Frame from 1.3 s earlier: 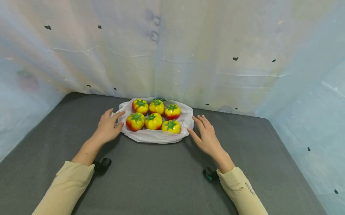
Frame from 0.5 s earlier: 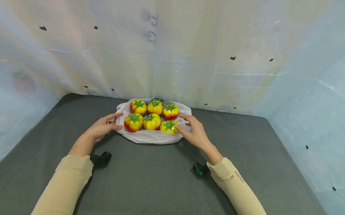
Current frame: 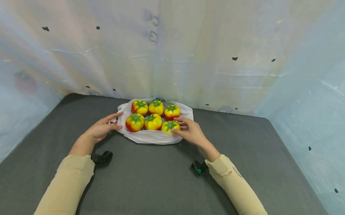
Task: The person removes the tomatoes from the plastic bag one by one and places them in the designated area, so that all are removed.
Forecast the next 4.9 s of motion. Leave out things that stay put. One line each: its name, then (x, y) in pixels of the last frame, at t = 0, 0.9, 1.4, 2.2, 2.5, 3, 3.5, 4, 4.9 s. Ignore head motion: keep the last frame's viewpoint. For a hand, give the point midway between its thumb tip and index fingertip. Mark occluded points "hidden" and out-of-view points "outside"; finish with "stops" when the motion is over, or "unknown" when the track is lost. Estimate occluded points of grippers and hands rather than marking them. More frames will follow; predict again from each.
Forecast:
yellow-red tomato: (171, 127) (171, 127) (179, 119) (195, 111) (200, 110) (203, 113) (202, 115) stops
right hand: (171, 126) (171, 126) (180, 118) (196, 110) (201, 109) (205, 111) (204, 113) (205, 114) (195, 104)

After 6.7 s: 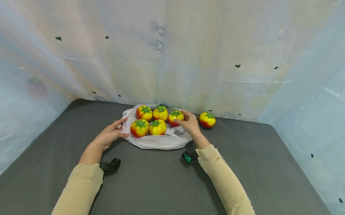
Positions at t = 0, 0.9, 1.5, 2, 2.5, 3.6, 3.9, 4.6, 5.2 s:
yellow-red tomato: (176, 118) (177, 116) (180, 114) (183, 116) (189, 118) (211, 117) (216, 118) (224, 121) (227, 124)
right hand: (175, 116) (177, 115) (181, 113) (184, 115) (190, 117) (212, 117) (217, 117) (226, 120) (229, 123)

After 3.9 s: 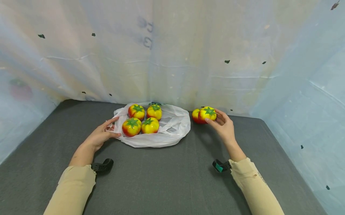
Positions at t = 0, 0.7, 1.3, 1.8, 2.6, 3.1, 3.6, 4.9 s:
yellow-red tomato: (208, 115) (216, 117) (219, 120) stops
right hand: (209, 114) (218, 116) (221, 119) (223, 119) (224, 118) (223, 112) (209, 109) (181, 112)

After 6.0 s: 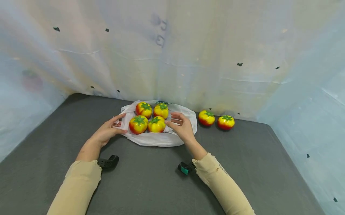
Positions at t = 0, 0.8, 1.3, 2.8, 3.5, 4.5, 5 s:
yellow-red tomato: (156, 124) (157, 125) (157, 125) (171, 117) (183, 117) (202, 114) (213, 114)
right hand: (166, 118) (157, 122) (157, 122) (174, 117) (185, 116) (205, 113) (216, 113)

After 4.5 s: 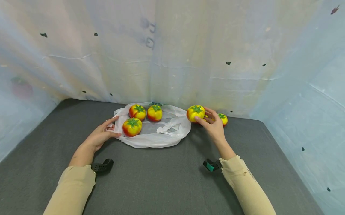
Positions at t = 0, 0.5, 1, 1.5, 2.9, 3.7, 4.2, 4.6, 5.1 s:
yellow-red tomato: (196, 113) (206, 113) (217, 113) (224, 114) (238, 118) (240, 122) stops
right hand: (198, 113) (208, 112) (220, 113) (228, 114) (241, 118) (243, 121) (243, 122) stops

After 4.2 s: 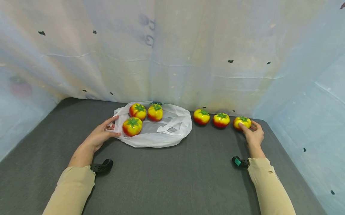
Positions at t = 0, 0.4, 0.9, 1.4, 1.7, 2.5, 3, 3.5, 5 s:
right hand: (246, 122) (246, 123) (247, 124) (250, 123) (253, 121) (242, 114) (231, 111) (219, 109) (182, 108)

